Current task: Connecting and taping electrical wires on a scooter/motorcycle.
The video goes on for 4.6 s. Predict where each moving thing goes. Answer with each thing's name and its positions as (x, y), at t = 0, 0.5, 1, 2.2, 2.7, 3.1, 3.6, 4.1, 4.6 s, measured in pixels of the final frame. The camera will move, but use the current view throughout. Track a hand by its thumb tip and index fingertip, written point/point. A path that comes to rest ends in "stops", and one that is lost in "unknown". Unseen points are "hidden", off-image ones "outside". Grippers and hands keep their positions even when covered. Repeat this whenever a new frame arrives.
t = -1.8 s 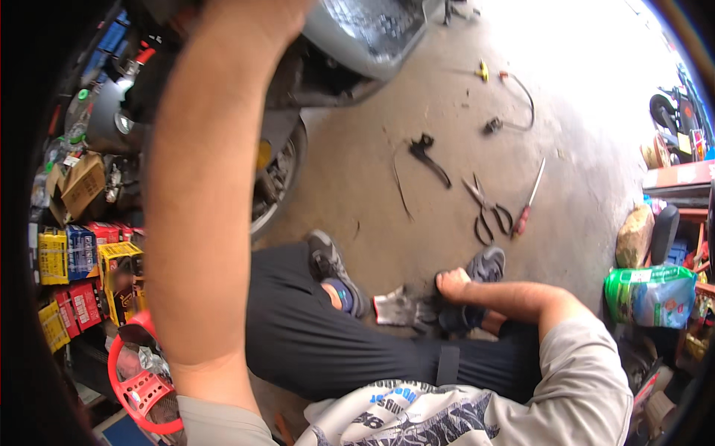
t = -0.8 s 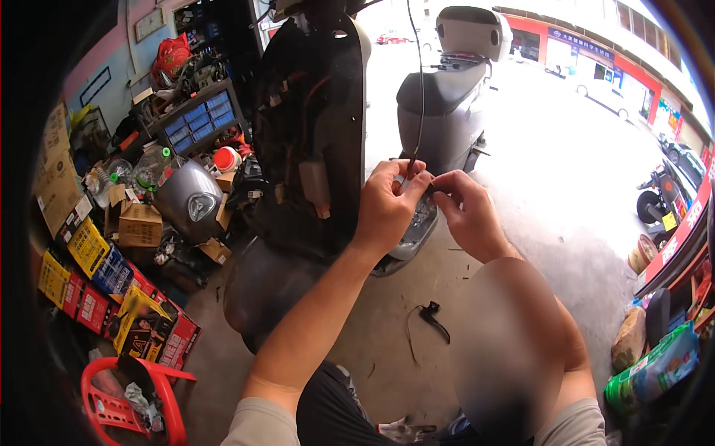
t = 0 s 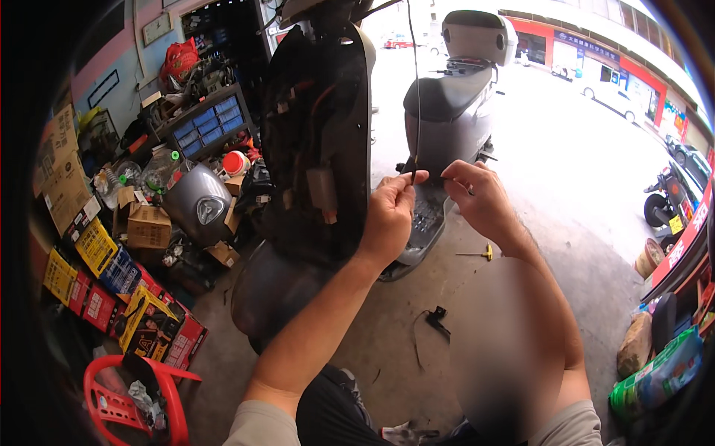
roll of black electrical tape: (467, 187) (436, 188) (436, 185) (402, 170) (428, 174) (420, 169) (413, 158) (436, 190) (423, 167)
left hand: (415, 187)/(425, 179) (409, 188)/(408, 182) (411, 189)/(408, 183) (426, 188)/(415, 184) (416, 181)/(414, 176) (417, 179)/(413, 178) (421, 179)/(419, 181) (416, 178)/(412, 177) (418, 174)/(413, 181)
right hand: (450, 185)/(448, 180) (417, 184)/(422, 188) (421, 182)/(426, 186) (428, 170)/(416, 170) (427, 182)/(426, 163) (428, 187)/(428, 176) (425, 173)/(422, 164) (426, 172)/(418, 153) (435, 181)/(431, 172)

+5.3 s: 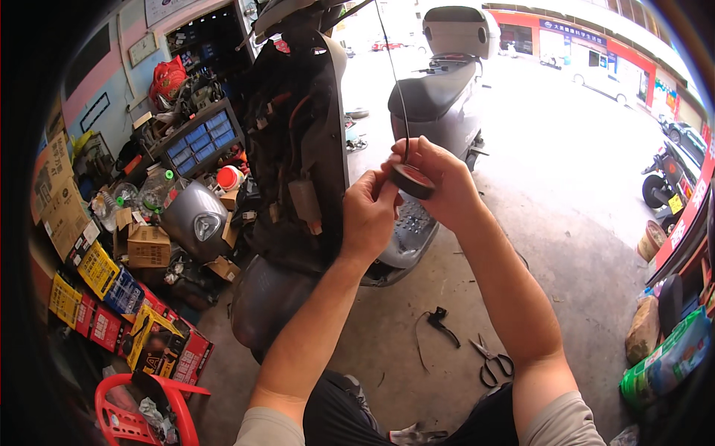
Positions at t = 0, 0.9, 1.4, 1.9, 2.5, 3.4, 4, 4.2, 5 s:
roll of black electrical tape: (412, 181) (399, 155) (412, 180) (412, 166) (395, 152) (411, 161) (386, 168) (387, 169) (427, 170)
left hand: (399, 175)/(404, 185) (404, 170)/(405, 188) (398, 174)/(404, 181) (405, 173)/(403, 181) (407, 171)/(413, 187) (405, 167)/(408, 180) (409, 170)/(416, 176) (406, 169)/(413, 171) (410, 166)/(413, 158)
right hand: (415, 150)/(397, 149) (412, 171)/(409, 159) (410, 147)/(392, 140) (419, 172)/(417, 164) (409, 160)/(403, 147) (417, 166)/(411, 158) (415, 151)/(411, 133) (410, 157)/(396, 162) (438, 166)/(434, 166)

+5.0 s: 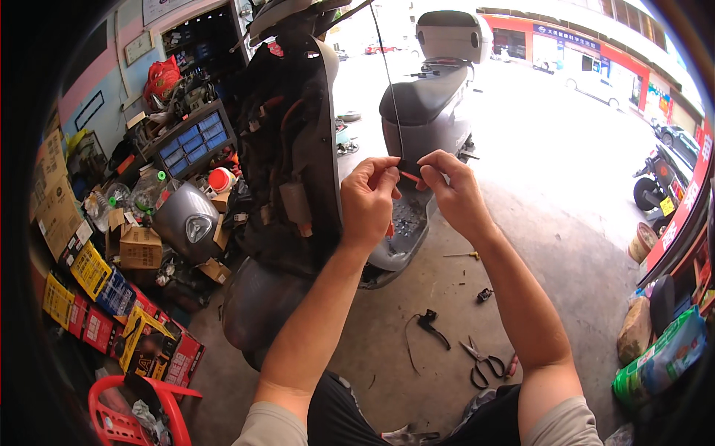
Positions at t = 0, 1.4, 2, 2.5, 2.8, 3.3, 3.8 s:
roll of black electrical tape: (414, 174) (414, 167) (388, 189) (432, 203) (426, 175) (421, 194) (372, 185)
left hand: (397, 170)/(401, 162) (396, 157)/(395, 159) (391, 157)/(393, 156) (405, 167)/(405, 160) (408, 174)/(399, 160) (406, 180)/(389, 160) (408, 158)/(407, 163)
right hand: (425, 170)/(422, 169) (413, 177)/(418, 163) (400, 163)/(400, 168) (445, 185)/(440, 186) (430, 174)/(423, 163) (405, 166)/(401, 167) (408, 174)/(405, 173)

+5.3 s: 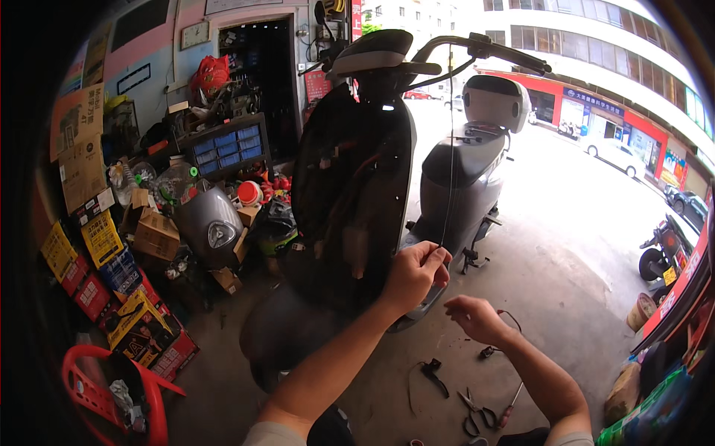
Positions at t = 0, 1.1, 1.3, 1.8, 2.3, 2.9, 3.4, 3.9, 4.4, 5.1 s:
thin black wire with red connector: (452, 173) (465, 151) (468, 152) (389, 90) (394, 77) (410, 90) (434, 100) (430, 103) (419, 48) hidden
scooter handlebar assembly: (380, 58) (380, 58) (380, 58) (380, 58) (380, 58) (380, 58) (380, 58) (382, 58) (380, 56) (361, 56)
left hand: (443, 249)/(449, 259) (407, 229)/(401, 248) (375, 207)/(373, 226) (334, 139)/(343, 132) (330, 94)/(329, 94) (346, 111)/(346, 110) (356, 128)/(356, 128) (349, 129)/(350, 128) (339, 157)/(346, 146) (343, 147)/(342, 138)
right hand: (455, 317)/(449, 310) (452, 236)/(445, 229) (463, 202)/(455, 195) (419, 89)/(422, 89) (420, 81)/(400, 73) (426, 89)/(408, 85) (470, 65)/(456, 56) (529, 59)/(530, 72) (480, 1)/(481, 4) outside

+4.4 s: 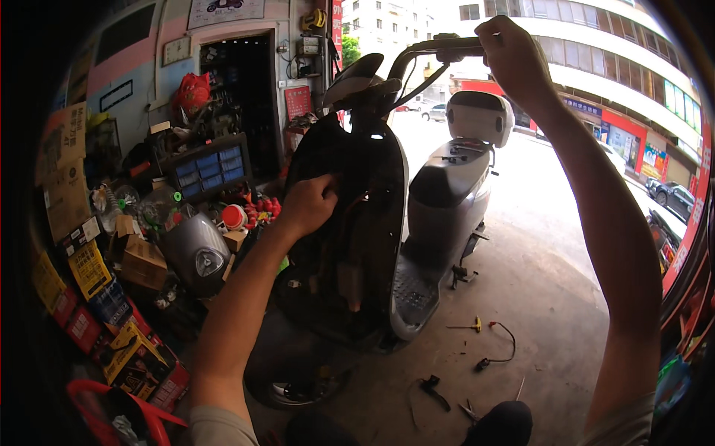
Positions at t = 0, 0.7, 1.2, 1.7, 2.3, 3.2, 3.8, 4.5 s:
thin black wire with red connector: (411, 76) hidden hidden hidden hidden (395, 105) (394, 76) hidden
scooter handlebar assembly: (371, 84) (353, 85) (349, 89) (348, 91) (341, 97) (351, 93) stops
left hand: (332, 191)/(337, 179) (335, 180)/(334, 171) (363, 135)/(357, 119) (361, 139)/(362, 121) (358, 142)/(362, 121) (355, 146)/(361, 123) (350, 139)/(346, 129) (337, 140)/(336, 135)
right hand: (480, 31)/(479, 32) outside outside outside outside (385, 87)/(391, 95) (386, 98)/(391, 102) (376, 99)/(385, 104)

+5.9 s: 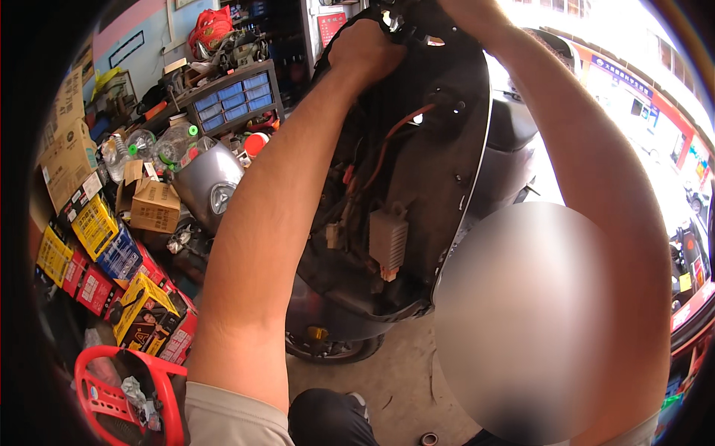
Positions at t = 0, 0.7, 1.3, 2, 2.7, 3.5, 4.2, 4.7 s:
thin black wire with red connector: hidden hidden hidden hidden outside outside (454, 3) (449, 2)
left hand: (400, 50)/(382, 48) (401, 51)/(385, 45) (405, 52)/(402, 41) (409, 56)/(410, 46) (397, 60)/(405, 52) (398, 63)/(401, 58) (397, 68)/(400, 58) (390, 71)/(395, 68)
right hand: outside/(450, 4) (445, 3)/(450, 8) (450, 2)/(450, 10) (455, 6)/(459, 13) (457, 10)/(459, 9) outside (454, 6)/(460, 6) (465, 8)/(453, 3)

